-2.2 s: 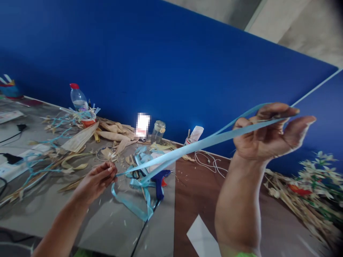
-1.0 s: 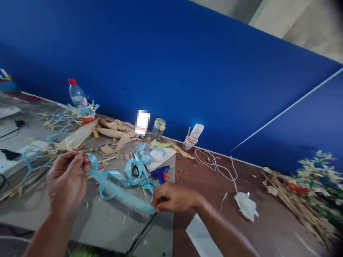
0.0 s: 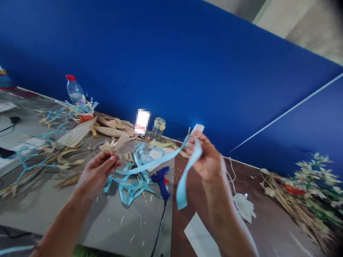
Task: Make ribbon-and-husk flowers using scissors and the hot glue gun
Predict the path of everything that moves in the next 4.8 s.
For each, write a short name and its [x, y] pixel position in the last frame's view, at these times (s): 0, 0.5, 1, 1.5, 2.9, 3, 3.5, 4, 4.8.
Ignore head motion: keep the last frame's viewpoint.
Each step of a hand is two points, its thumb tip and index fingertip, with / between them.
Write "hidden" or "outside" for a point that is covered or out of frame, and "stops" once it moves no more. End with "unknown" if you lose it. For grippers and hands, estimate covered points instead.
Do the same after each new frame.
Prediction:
light blue satin ribbon: [158, 163] [130, 153] [138, 152] [138, 166] [138, 171] stops
small husk flower on a stem: [111, 147] [114, 140] [126, 134] [136, 137] [140, 146] [141, 147] [143, 147] stops
left hand: [118, 158]/[115, 157] [123, 151]/[120, 150] [131, 145]/[128, 147] [140, 144]/[139, 143] [140, 152]/[139, 153] [140, 153]/[139, 153] [141, 155]/[141, 155] [143, 154]/[142, 154] [141, 155]/[142, 149]
right hand: [198, 143]/[197, 136] [152, 141]/[156, 134] [148, 147]/[150, 138] [139, 146]/[137, 142] [143, 153]/[140, 153] [144, 151]/[142, 153] [144, 150]/[143, 154] [143, 149]/[143, 151] [145, 149]/[146, 147]

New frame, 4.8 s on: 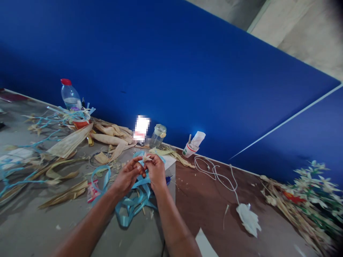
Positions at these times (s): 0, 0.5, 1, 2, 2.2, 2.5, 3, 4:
blue hot glue gun: [168, 180] [168, 180] [168, 180] [168, 180] [168, 180] [168, 180] [168, 180] [162, 188]
small husk flower on a stem: [145, 157] [144, 157] [144, 157] [142, 159] [140, 158] [140, 158] [138, 157] [138, 156]
right hand: [145, 159]/[146, 157] [143, 160]/[145, 158] [143, 160]/[144, 160] [141, 163]/[141, 161] [142, 162]/[141, 164] [141, 163]/[141, 165] [141, 164]/[141, 166] [162, 200]/[166, 190]

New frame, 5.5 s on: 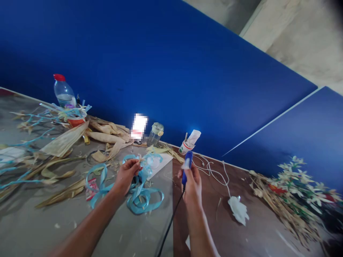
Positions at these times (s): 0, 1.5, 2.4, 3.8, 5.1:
blue hot glue gun: [187, 165] [147, 173] stops
small husk flower on a stem: [141, 158] [135, 155] stops
left hand: [142, 163]/[139, 164] [136, 160]/[135, 159] stops
right hand: [184, 167]/[183, 163] [143, 181]/[143, 180] [141, 181]/[144, 181] stops

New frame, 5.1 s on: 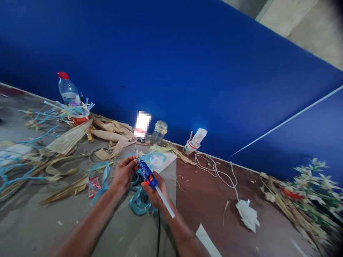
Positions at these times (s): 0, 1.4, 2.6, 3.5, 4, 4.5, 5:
blue hot glue gun: [148, 175] [151, 174] [152, 175] [158, 173] [165, 174] stops
small husk flower on a stem: [138, 154] [139, 154] [139, 154] [141, 155] [144, 156] stops
left hand: [140, 159]/[138, 158] [140, 159]/[138, 158] [140, 160]/[137, 158] [140, 160]/[139, 158] [142, 161]/[141, 160] [142, 162]/[142, 161] [141, 167]/[146, 166]
right hand: [144, 182]/[148, 182] [146, 181]/[149, 182] [146, 182]/[150, 183] [158, 179]/[163, 177] [144, 164]/[146, 160] [145, 162]/[143, 164] [145, 163]/[144, 167]

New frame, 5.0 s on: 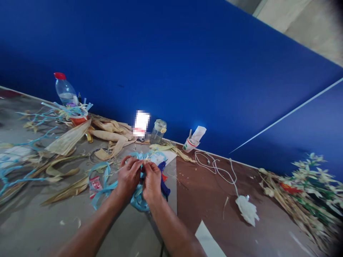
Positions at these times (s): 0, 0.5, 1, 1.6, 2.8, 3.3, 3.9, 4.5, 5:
left hand: [141, 166]/[146, 165] [145, 166]/[149, 163] [142, 159]/[143, 164] [144, 162]/[142, 165] [145, 163]/[146, 160] [146, 165]/[147, 163] [145, 162]/[145, 162] [143, 161]/[142, 162] [141, 160]/[139, 162]

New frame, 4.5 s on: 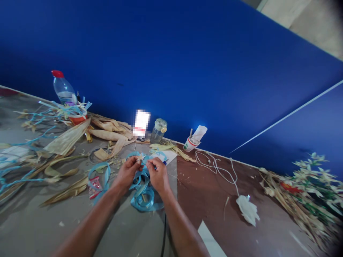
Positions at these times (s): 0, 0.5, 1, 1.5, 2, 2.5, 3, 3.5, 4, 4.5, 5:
light blue satin ribbon: [143, 188] [143, 188] [143, 188] [144, 189] [143, 188] [142, 188] [142, 189] [141, 189] [138, 192] stops
blue hot glue gun: [165, 164] [165, 164] [165, 164] [159, 172] [158, 174] [158, 174] [168, 172] [165, 173] [151, 174] [150, 172] [148, 175]
small husk flower on a stem: [140, 157] [139, 157] [136, 156] [135, 154] stops
left hand: [143, 161]/[143, 162] [142, 160]/[139, 162] [140, 158]/[136, 161] [137, 158]/[133, 157] [138, 161]/[135, 158] [139, 159]/[135, 159] [137, 157]/[133, 157] [138, 157]/[135, 157] stops
right hand: [148, 162]/[144, 165] [149, 162]/[147, 164] [163, 160]/[162, 159] [162, 179]/[166, 171] [159, 187]/[161, 179] [159, 186]/[160, 177] [167, 177]/[168, 171] [160, 180]/[155, 175] [146, 180]/[148, 178] [144, 180]/[147, 179] [143, 182]/[147, 180]

